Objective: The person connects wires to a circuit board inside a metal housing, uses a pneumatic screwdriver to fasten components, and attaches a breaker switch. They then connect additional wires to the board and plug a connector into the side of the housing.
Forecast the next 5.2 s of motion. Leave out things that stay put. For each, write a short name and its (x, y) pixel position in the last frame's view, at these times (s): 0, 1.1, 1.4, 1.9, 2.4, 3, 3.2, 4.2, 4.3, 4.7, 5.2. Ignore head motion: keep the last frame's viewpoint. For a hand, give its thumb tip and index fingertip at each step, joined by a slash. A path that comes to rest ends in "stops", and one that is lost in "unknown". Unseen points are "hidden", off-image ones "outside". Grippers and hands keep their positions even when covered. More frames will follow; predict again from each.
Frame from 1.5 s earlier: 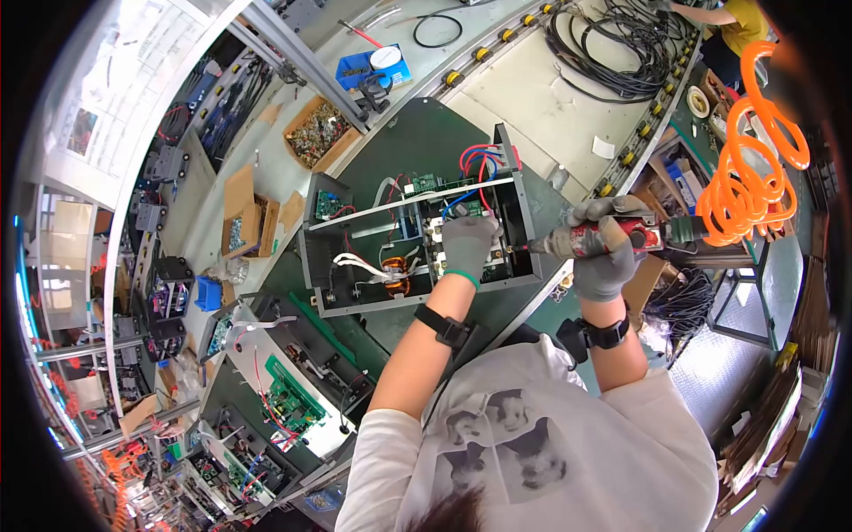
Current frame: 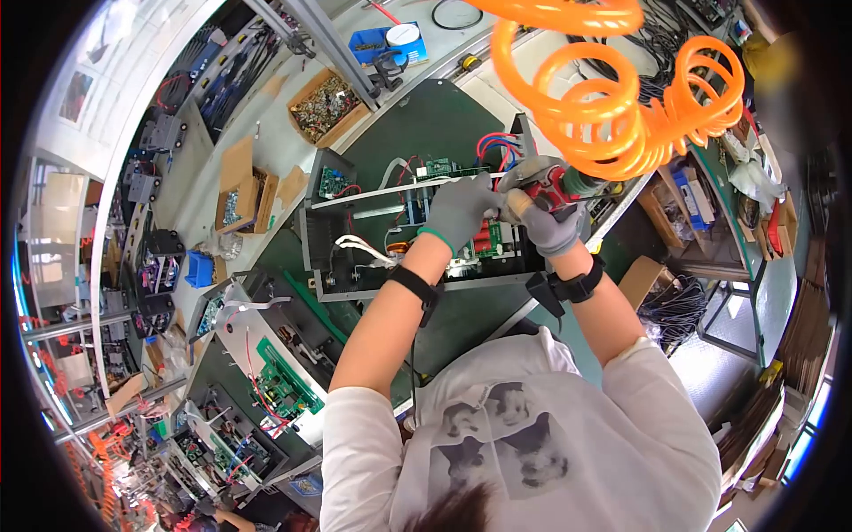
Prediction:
red pneumatic screwdriver: (549, 193) (524, 196) (580, 193) (550, 134) (586, 196) (591, 291) (588, 300) (501, 294) (480, 304) (422, 358) (443, 402)
metal housing with circuit boards: (419, 226) (406, 231) (388, 235) (401, 224) (404, 211) (420, 249) (424, 246) (644, 30) stops
metal housing with circuit boards: (273, 362) (273, 362) (273, 362) (273, 362) (273, 362) (273, 362) (273, 362) (273, 362) (273, 362) (286, 355) (365, 257)
dark green pallet: (429, 213) (429, 213) (429, 213) (429, 213) (429, 213) (429, 213) (427, 240) (621, 65) stops
pallet with worn bright green patch: (273, 346) (273, 346) (273, 346) (273, 346) (273, 346) (273, 346) (273, 346) (273, 346) (273, 346) (291, 380) (341, 332)
left hand: (485, 210)/(494, 201) (476, 211)/(476, 193) (320, 268)/(290, 258) (362, 288)/(367, 283) (378, 281)/(381, 281) (353, 337)/(310, 326) (360, 332)/(314, 321) (283, 459)/(259, 461) (276, 468)/(264, 468) (305, 441)/(301, 424) (388, 406)/(380, 374)
right hand: (515, 196)/(520, 175) (488, 199)/(497, 172) (553, 124)/(564, 121) (522, 143)/(530, 128) (546, 198)/(564, 188) (566, 294)/(579, 284) (567, 301)/(577, 290) (480, 305)/(485, 292) (460, 318)/(464, 304) (408, 369)/(410, 357) (414, 404)/(420, 359)

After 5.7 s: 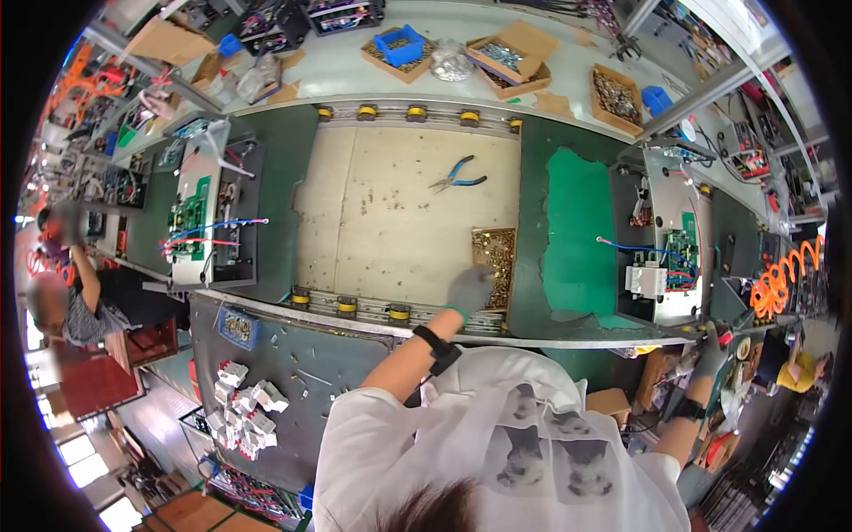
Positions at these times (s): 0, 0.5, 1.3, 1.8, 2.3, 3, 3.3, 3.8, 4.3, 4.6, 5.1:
red pneumatic screwdriver: (720, 338) (735, 335) (733, 330) (725, 341) (723, 339) (728, 343) (734, 349) (730, 340) (714, 358) (716, 341) (718, 344)
metal housing with circuit boards: (670, 246) (670, 246) (670, 246) (687, 237) (671, 235) (751, 270) (751, 270) (751, 270) (737, 274) (734, 275) (727, 277)
white breaker switch: (646, 281) (646, 281) (646, 281) (646, 281) (649, 277) (730, 323) (739, 319) (730, 318) (719, 311) (715, 310) (710, 304)
left hand: (492, 279)/(489, 271) (420, 222)/(411, 214) (412, 224)/(416, 224) (531, 264)/(538, 260) (637, 267)/(645, 284) (715, 304)/(706, 310) (728, 310)/(723, 304) (712, 329)/(729, 303) (702, 311)/(717, 284) (697, 306)/(712, 291) (696, 302)/(708, 286)
right hand: (709, 324)/(715, 321) (724, 328)/(724, 333) (719, 324)/(725, 324) (719, 325)/(722, 328) (718, 331)/(728, 328) (717, 348)/(728, 330) (735, 346)/(738, 318) (735, 328)/(733, 318) (718, 347)/(719, 342) (720, 331)/(715, 329) (718, 337)/(713, 334)

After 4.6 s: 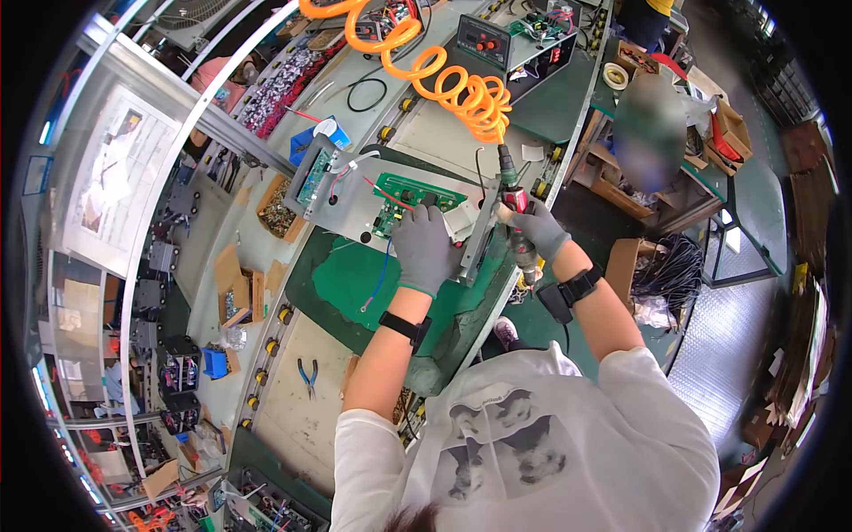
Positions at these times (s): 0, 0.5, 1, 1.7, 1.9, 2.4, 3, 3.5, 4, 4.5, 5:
red pneumatic screwdriver: (516, 213) (526, 207) (522, 209) (519, 212) (521, 208) (510, 212) (533, 237) (573, 274) (530, 342) (520, 340) (509, 368)
metal housing with circuit boards: (395, 206) (405, 205) (408, 207) (409, 210) (412, 212) (403, 214) stops
white breaker switch: (459, 221) (455, 219) (444, 221) (470, 222) (483, 224) (478, 237) stops
left hand: (449, 243)/(434, 219) (452, 236)/(430, 219) (446, 240)/(423, 225) (441, 248)/(439, 222) (454, 274)/(446, 241) (463, 275)/(442, 249) (467, 280)/(438, 238) (552, 330)/(543, 301) (496, 350)/(489, 341) (419, 350)/(421, 341) (415, 343)/(420, 337)
right hand: (498, 211)/(502, 207) (505, 215)/(511, 209) (501, 216)/(509, 210) (499, 229)/(505, 202) (500, 224)/(507, 199) (492, 237)/(494, 194) (513, 252)/(518, 217) (574, 280)/(563, 252) (521, 327)/(524, 313) (526, 367)/(519, 350) (505, 400)/(514, 373)

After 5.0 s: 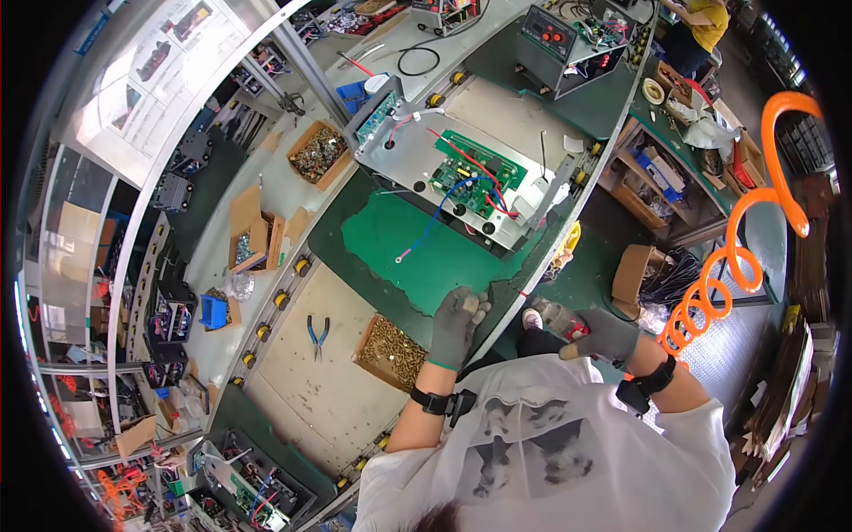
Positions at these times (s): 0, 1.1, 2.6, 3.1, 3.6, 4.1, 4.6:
red pneumatic screwdriver: (567, 326) (621, 316) (607, 264) (586, 266) (584, 271) (568, 269) (583, 262)
metal housing with circuit boards: (453, 170) (453, 170) (477, 185) (486, 185) (494, 187) (505, 189) (515, 189)
left hand: (468, 297)/(472, 291) (568, 280)/(564, 281) (537, 226)/(514, 204) (540, 222)/(521, 188) (531, 224)/(522, 202) (534, 224)/(523, 204) (537, 225)/(530, 198)
right hand: (563, 357)/(567, 333) (628, 341)/(624, 326) (611, 284)/(598, 271) (591, 291)/(580, 278) (586, 280)/(582, 276) (574, 290)/(571, 278) (591, 268)/(570, 262)

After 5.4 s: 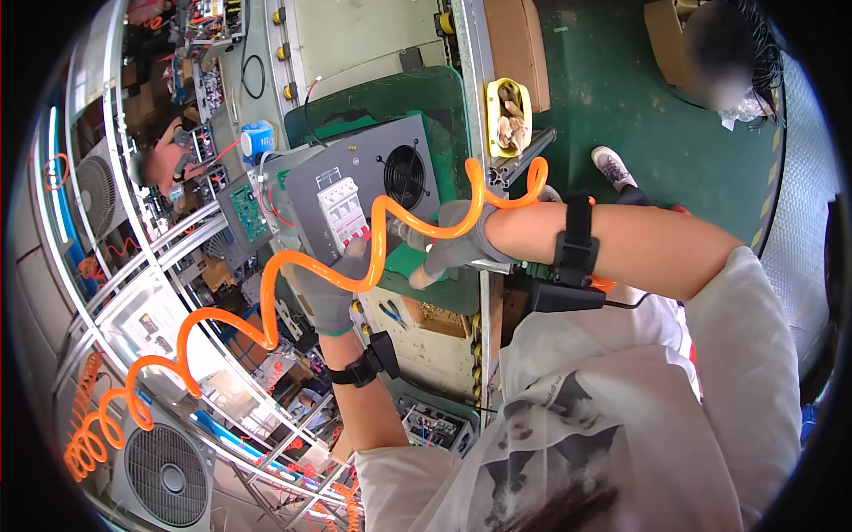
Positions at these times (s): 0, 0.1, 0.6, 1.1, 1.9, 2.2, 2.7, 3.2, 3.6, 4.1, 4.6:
red pneumatic screwdriver: (423, 235) (425, 234) (511, 260) (517, 305) (513, 327) (508, 336) (509, 327) (473, 299) (400, 269) (395, 265) (384, 267)
metal housing with circuit boards: (333, 193) (329, 194) (310, 215) (310, 215) (310, 215) (310, 215) (310, 215) (310, 215) (298, 214) (298, 210) (295, 216)
left hand: (359, 243)/(336, 216) (357, 242)/(323, 211) (426, 307)/(410, 286) (421, 283)/(415, 269) (391, 313)/(407, 301) (391, 315)/(406, 301) (395, 314)/(406, 297) (357, 307)/(346, 296) (343, 248)/(314, 240) (345, 244)/(320, 238) (338, 248)/(311, 242)
right hand: (424, 291)/(437, 249) (430, 290)/(453, 251) (499, 308)/(477, 255) (503, 350)/(490, 299) (514, 365)/(521, 321) (506, 374)/(512, 330) (507, 365)/(512, 319) (464, 335)/(444, 297) (403, 317)/(407, 266) (404, 315)/(411, 260) (379, 307)/(420, 281)

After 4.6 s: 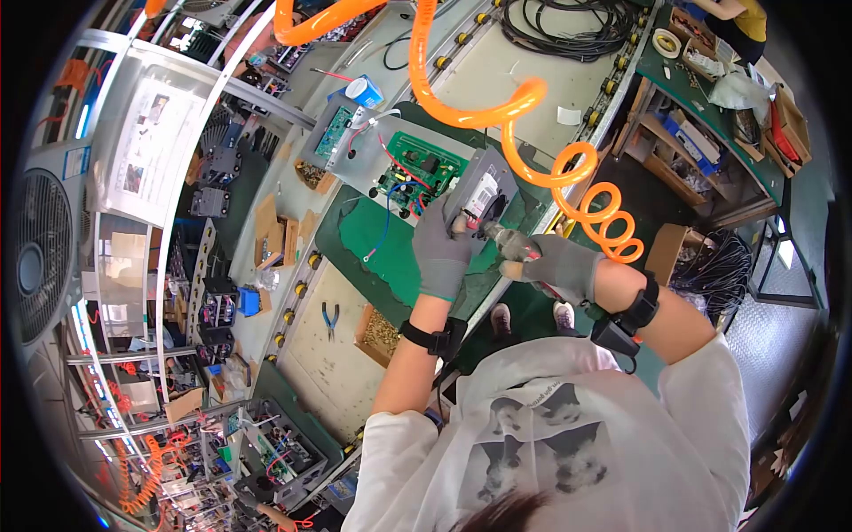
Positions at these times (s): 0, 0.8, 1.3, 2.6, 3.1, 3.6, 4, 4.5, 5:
red pneumatic screwdriver: (522, 249) (533, 246) (613, 294) (537, 248) hidden hidden hidden hidden hidden
metal housing with circuit boards: (413, 170) (409, 163) (397, 199) (401, 203) (394, 204) (394, 204) (394, 204) (400, 206) (402, 204)
white breaker switch: (481, 199) (482, 194) (432, 273) stops
black wire with connector: (489, 125) (489, 125) (489, 125) (489, 125) (441, 223) (436, 230) (477, 218) (484, 211) (487, 209)
left hand: (462, 217)/(445, 196) (465, 210)/(448, 193) (419, 281)/(410, 268) (408, 292)/(401, 276) (369, 246)/(363, 230) (374, 246)/(370, 235) (375, 275)/(370, 265) (379, 278)/(376, 268) (379, 277)/(377, 267)
right hand: (502, 270)/(526, 274) (527, 283)/(539, 240) (610, 315)/(620, 304) (517, 228)/(518, 226) (394, 219)/(400, 223) (391, 232)/(390, 227) (422, 226)/(426, 224) (425, 226)/(431, 223) (430, 224)/(436, 220)

